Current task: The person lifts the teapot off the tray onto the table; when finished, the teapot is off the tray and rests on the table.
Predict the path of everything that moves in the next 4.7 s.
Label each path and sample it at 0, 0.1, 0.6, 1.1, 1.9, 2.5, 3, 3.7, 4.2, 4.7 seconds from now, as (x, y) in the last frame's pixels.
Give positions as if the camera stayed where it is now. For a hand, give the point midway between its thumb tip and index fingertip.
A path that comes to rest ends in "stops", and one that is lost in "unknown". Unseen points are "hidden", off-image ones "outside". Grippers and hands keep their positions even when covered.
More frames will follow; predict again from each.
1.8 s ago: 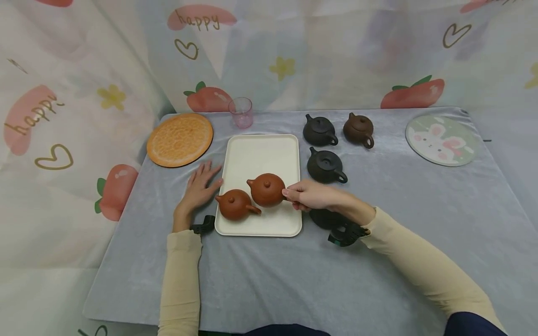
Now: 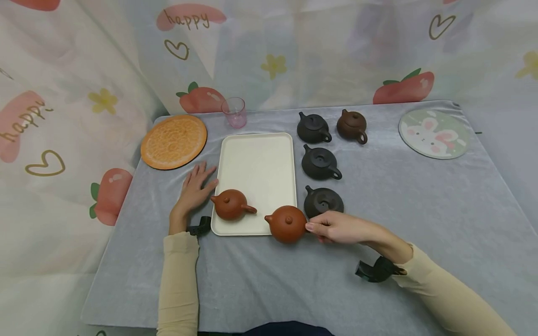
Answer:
reddish-orange clay teapot: (288, 224) (290, 225) (303, 235) (313, 240) (330, 246) (344, 248) (355, 248) (369, 242) (375, 233) (377, 220)
right hand: (317, 237) (319, 239) (333, 250) (345, 255) (361, 262) (377, 265) (388, 266) (401, 262) (407, 252) (407, 241)

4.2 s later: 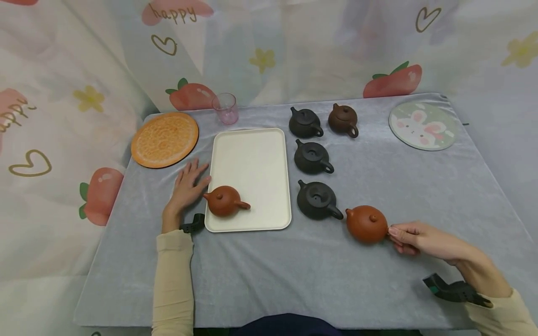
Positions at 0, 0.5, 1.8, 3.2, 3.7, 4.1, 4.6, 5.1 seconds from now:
reddish-orange clay teapot: (367, 225) (369, 212) (361, 179) (355, 156) stops
right hand: (398, 243) (398, 232) (384, 195) (373, 170) (370, 168) (375, 167) (384, 170) (356, 185)

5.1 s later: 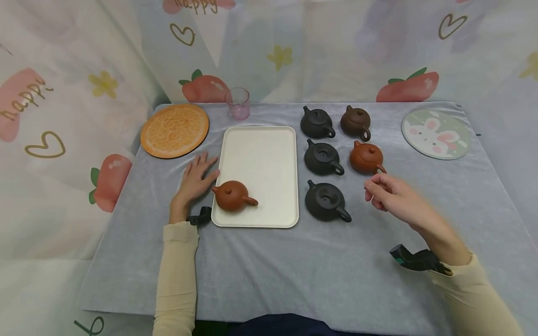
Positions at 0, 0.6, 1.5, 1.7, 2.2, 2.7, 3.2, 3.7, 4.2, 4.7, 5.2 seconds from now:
reddish-orange clay teapot: (231, 196) (231, 196) (231, 196) (231, 196) (231, 195) (233, 196) (236, 197) (239, 199) (243, 202) (250, 207) (255, 213)
right hand: (368, 188) (318, 200) (263, 206) (256, 202) (248, 207) (250, 208) (252, 210) (256, 211) (262, 216) (271, 221) (277, 227)

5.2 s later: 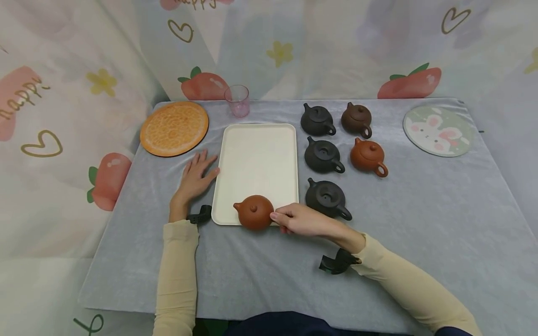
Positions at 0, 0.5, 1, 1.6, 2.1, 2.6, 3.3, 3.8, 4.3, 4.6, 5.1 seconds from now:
reddish-orange clay teapot: (256, 212) (259, 218) (269, 221) (281, 225) (291, 231) (304, 234) (320, 238) (335, 240) (348, 244) (355, 243) (369, 238)
right hand: (277, 226) (282, 231) (293, 236) (305, 243) (317, 249) (329, 253) (345, 259) (360, 261) (373, 266) (381, 266) (396, 261)

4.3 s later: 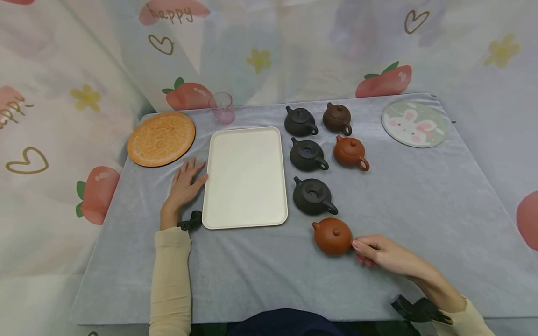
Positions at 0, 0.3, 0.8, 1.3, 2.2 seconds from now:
reddish-orange clay teapot: (334, 236) (341, 235) (354, 229) (365, 216) (362, 199)
right hand: (359, 256) (367, 255) (381, 250) (392, 235) (382, 218)

